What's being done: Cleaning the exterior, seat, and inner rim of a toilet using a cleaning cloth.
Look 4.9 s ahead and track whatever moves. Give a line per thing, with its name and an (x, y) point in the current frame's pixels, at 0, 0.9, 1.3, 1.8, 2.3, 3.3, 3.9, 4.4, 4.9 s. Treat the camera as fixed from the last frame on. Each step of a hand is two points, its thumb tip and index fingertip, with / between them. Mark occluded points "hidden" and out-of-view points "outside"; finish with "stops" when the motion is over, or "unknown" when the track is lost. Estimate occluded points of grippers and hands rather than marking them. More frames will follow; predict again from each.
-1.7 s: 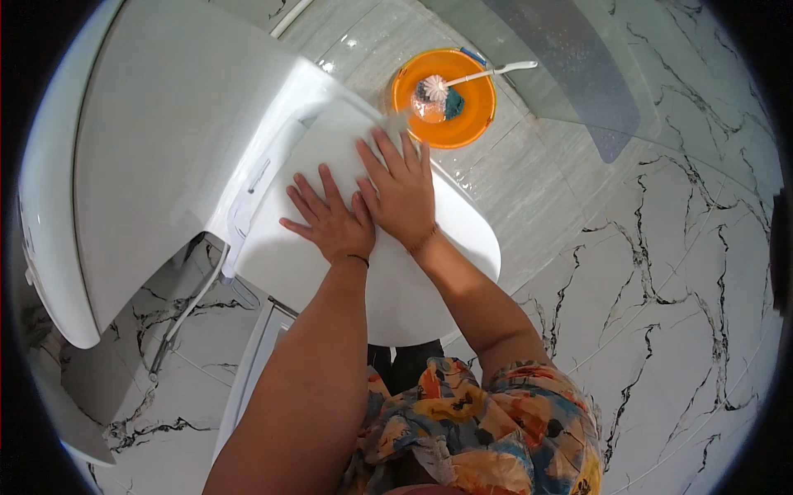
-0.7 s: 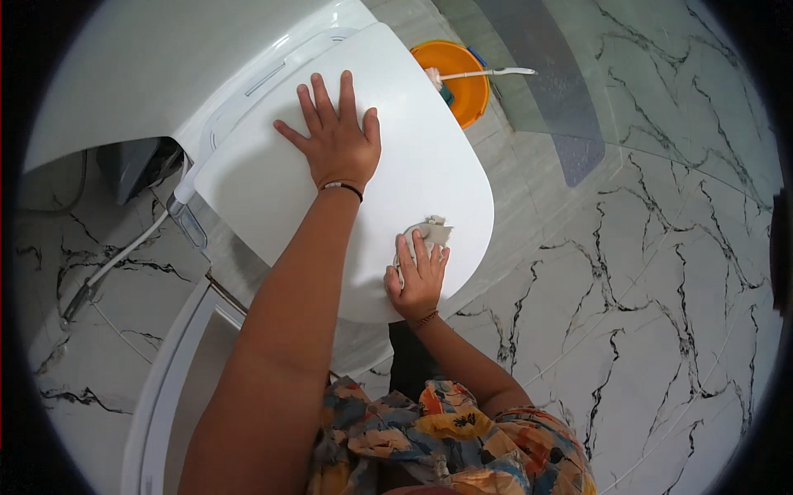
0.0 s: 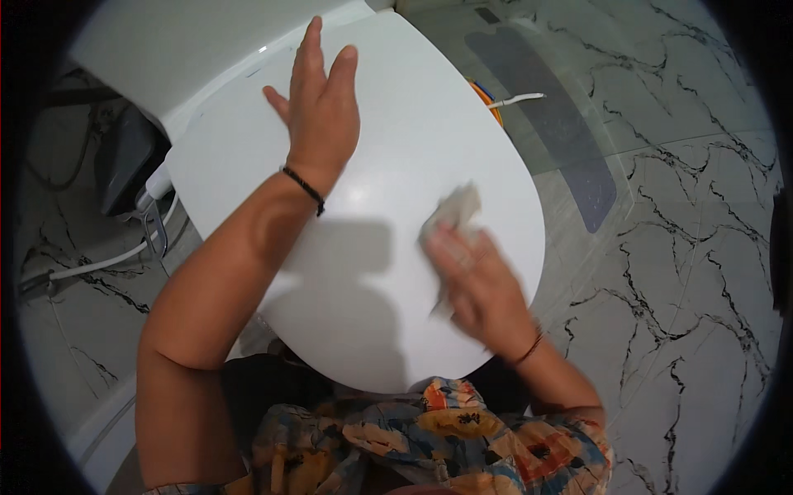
off-white cleaning cloth: (451, 223) (344, 63) (227, 101) (176, 147) (215, 154) (334, 182) (214, 135) (349, 25) (364, 16)
left hand: (350, 51)/(324, 24) (259, 229)/(191, 172) (297, 229)/(300, 201) (131, 279)/(154, 224) (117, 285)/(124, 230) (283, 273)/(291, 236) (276, 262)/(289, 230) stops
right hand: (459, 284)/(436, 238) (347, 94)/(327, 67) (242, 110)/(222, 97) (201, 173)/(202, 168) (323, 319)/(321, 313) (340, 209)/(327, 127) (241, 161)/(228, 140) (322, 32)/(337, 22) (357, 24)/(373, 8)

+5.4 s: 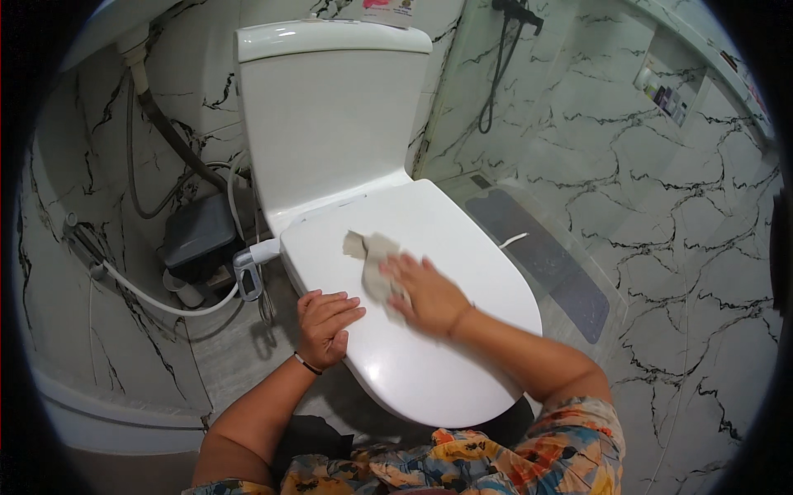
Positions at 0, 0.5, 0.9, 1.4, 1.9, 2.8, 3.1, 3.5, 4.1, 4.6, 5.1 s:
off-white cleaning cloth: (378, 264) (404, 222) (496, 285) (438, 208) (368, 223) (453, 209) (397, 328) (500, 278) (449, 204) (503, 205) (526, 232)
left hand: (350, 329)/(362, 312) (347, 329)/(360, 311) (352, 329)/(364, 311) (353, 330)/(364, 310) (350, 331)/(361, 312) (355, 326)/(368, 309) (348, 328)/(360, 310) (350, 333)/(361, 312) (348, 327)/(359, 309) (455, 266)/(483, 307) (523, 210)/(520, 230)
right hand: (392, 296)/(389, 261) (404, 249)/(410, 224) (494, 299)/(486, 271) (428, 216)/(433, 195) (367, 232)/(359, 215) (449, 217)/(456, 201) (400, 360)/(386, 318) (501, 288)/(509, 262) (449, 206)/(457, 195) (490, 211)/(511, 191) (535, 240)/(545, 235)

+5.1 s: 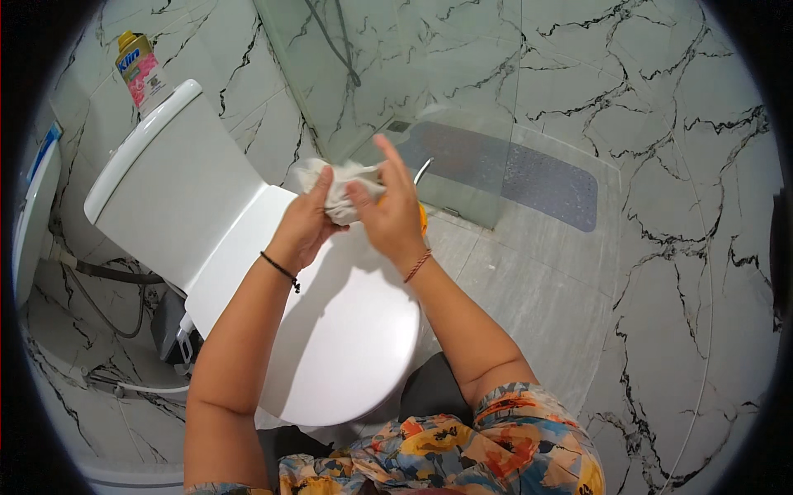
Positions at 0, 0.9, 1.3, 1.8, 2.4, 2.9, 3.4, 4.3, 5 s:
off-white cleaning cloth: (341, 188) (394, 187) (392, 184) (394, 204) (396, 197) (403, 211) (398, 217) (327, 250) (247, 297)
left hand: (323, 168)/(349, 184) (392, 172)/(394, 178) (405, 182)/(403, 182) (394, 233)/(386, 216) (390, 221)/(385, 213) (393, 210)/(398, 201) (398, 217)/(404, 207) (315, 228)/(326, 229) (219, 303)/(229, 296)
right hand: (343, 194)/(362, 177) (451, 169)/(417, 167) (404, 179)/(407, 176) (396, 184)/(397, 194) (399, 213)/(399, 186) (398, 225)/(401, 220) (396, 233)/(387, 220) (339, 226)/(337, 214) (247, 250)/(272, 244)

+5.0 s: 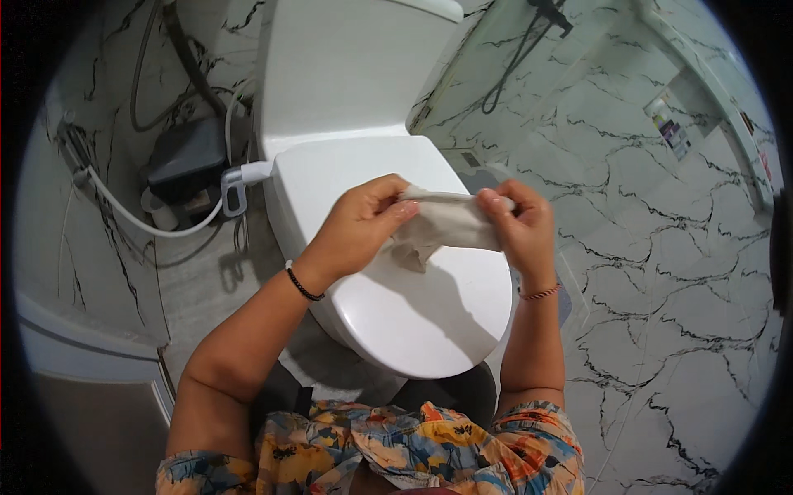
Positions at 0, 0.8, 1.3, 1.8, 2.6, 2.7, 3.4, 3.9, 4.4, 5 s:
off-white cleaning cloth: (440, 225) (436, 251) (386, 258) (358, 172) (388, 289) (408, 237) (411, 315) (348, 167) (445, 175) (421, 200)
left hand: (421, 208)/(423, 209) (396, 207)/(397, 213) (300, 162)/(301, 138) (330, 171)/(300, 135) (354, 181)/(321, 139) (362, 189)/(332, 146) (345, 165)/(326, 132) (257, 113)/(248, 85) (395, 220)/(385, 169) (378, 246)/(371, 215)
right hand: (481, 197)/(488, 207) (506, 192)/(498, 195) (357, 271)/(357, 223) (313, 186)/(307, 160) (375, 300)/(363, 263) (389, 243)/(383, 210) (402, 361)/(374, 331) (296, 185)/(292, 165) (430, 167)/(429, 154) (402, 217)/(400, 183)

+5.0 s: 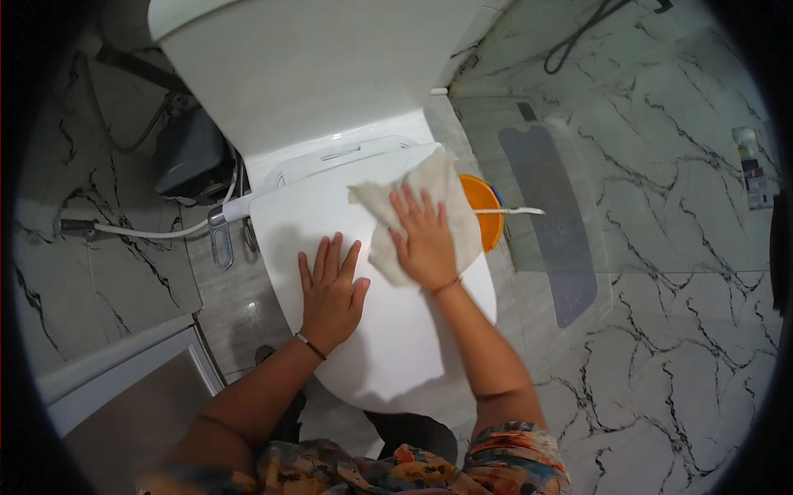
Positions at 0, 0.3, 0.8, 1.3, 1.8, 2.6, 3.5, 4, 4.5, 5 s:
off-white cleaning cloth: (418, 220) (423, 373) (406, 182) (275, 175) (455, 141) (373, 190) (420, 228) (454, 249) (451, 241) (424, 154)
left hand: (359, 280)/(355, 245) (358, 281)/(349, 248) (360, 293)/(349, 259) (359, 295)/(350, 260) (362, 293)/(355, 258) (348, 291)/(340, 253) unknown
right hand: (395, 238)/(394, 199) (397, 393)/(396, 361) (342, 180)/(349, 151) (284, 177)/(290, 176) (462, 129)/(458, 138) (368, 220)/(379, 185) (407, 253)/(426, 222) (442, 247)/(466, 232) (452, 237)/(462, 230) (406, 163)/(427, 147)

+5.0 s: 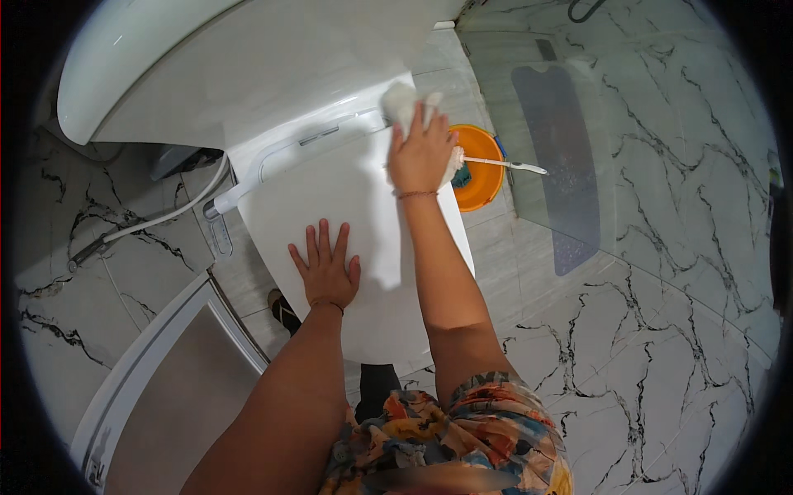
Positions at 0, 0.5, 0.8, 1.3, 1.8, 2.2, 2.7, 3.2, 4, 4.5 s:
off-white cleaning cloth: (414, 121) (410, 81) (370, 108) (281, 134) (422, 87) (427, 223) (378, 157) (418, 251) (429, 236) (412, 302)
right hand: (394, 132)/(417, 113) (395, 93)/(407, 82) (358, 99)/(360, 98) (287, 138)/(286, 141) (426, 93)/(426, 92) (433, 224)/(441, 211) (363, 180)/(371, 148) (403, 261)/(417, 232) (412, 244)/(435, 213) (398, 320)/(402, 298)

